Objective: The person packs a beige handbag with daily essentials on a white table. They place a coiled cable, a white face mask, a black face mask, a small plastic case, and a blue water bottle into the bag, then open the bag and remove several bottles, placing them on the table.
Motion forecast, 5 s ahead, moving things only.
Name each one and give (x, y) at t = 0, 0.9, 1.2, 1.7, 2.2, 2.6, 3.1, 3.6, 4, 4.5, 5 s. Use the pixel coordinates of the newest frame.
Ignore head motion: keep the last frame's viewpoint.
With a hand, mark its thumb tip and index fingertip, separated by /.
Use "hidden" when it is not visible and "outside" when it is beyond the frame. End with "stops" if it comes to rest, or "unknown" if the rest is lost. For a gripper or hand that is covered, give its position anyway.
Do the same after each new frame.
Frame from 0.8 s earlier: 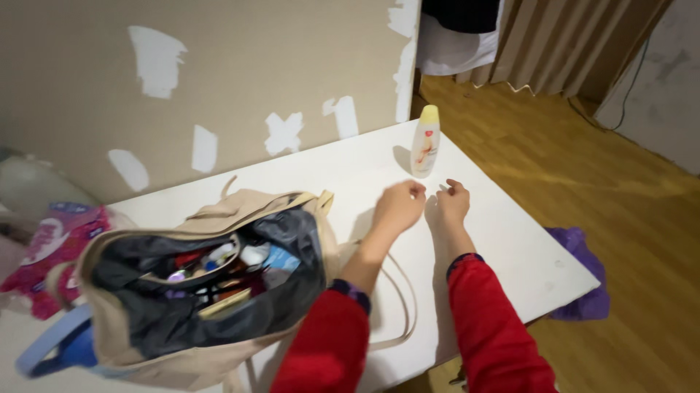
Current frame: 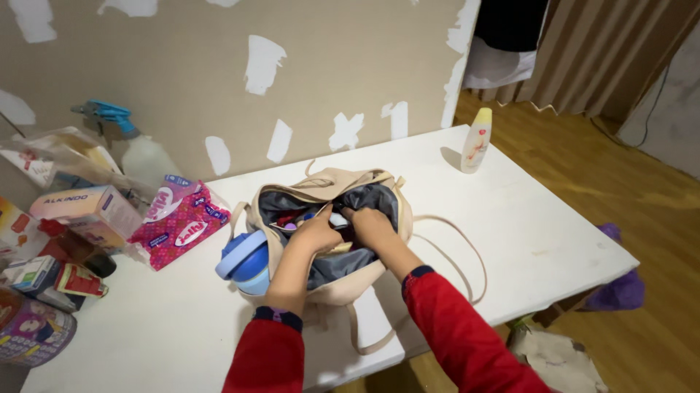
white and pink lotion bottle: (338, 221) (364, 184) (445, 152) (482, 180) (481, 170) stops
orange bottle with purple cap: (332, 245) (332, 245) (332, 245) (332, 245) (332, 245) (332, 245) (332, 245) (332, 245) (332, 245) (346, 250) (384, 216)
yellow lotion tube with blue cap: (340, 248) (340, 248) (340, 248) (340, 248) (340, 248) (340, 248) (340, 248) (340, 248) (334, 253) (327, 259) (322, 264)
left hand: (339, 239)/(328, 201) (358, 202)/(353, 185) (443, 167)/(434, 157) (474, 200)/(463, 177) (474, 196)/(467, 176) (470, 207)/(453, 186) (444, 184)/(442, 184) (320, 244)/(315, 253) (330, 266)/(319, 277) (320, 247)/(313, 253) (400, 224)/(379, 194)
right hand: (352, 240)/(344, 216) (380, 171)/(373, 167) (455, 169)/(451, 161) (488, 190)/(490, 178) (485, 184)/(490, 172) (491, 189)/(501, 173) (473, 190)/(472, 184) (339, 272)/(325, 251) (338, 284)/(331, 267) (341, 263)/(352, 246) (384, 184)/(384, 178)

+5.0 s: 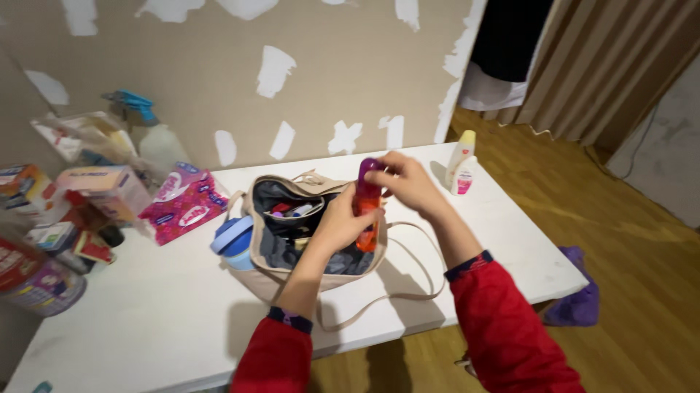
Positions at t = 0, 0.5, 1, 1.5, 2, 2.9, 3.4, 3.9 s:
orange bottle with purple cap: (367, 204) (420, 170) (440, 166) (441, 165) (444, 166) (438, 165) stops
yellow lotion tube with blue cap: (302, 242) (302, 242) (302, 242) (302, 242) (302, 242) (302, 242) (324, 199) (384, 189)
left hand: (381, 212)/(366, 186) (432, 169)/(423, 165) (438, 186)/(429, 166) (439, 182)/(432, 168) (436, 189)/(431, 170) (334, 192)/(333, 189) (343, 232)/(309, 187) (381, 203)/(373, 186)
right hand: (370, 176)/(371, 172) (439, 196)/(439, 178) (439, 191)/(445, 184) (444, 188)/(448, 181) (442, 191)/(450, 178) (336, 236)/(329, 219) (339, 188)/(342, 192) (398, 180)/(401, 175)

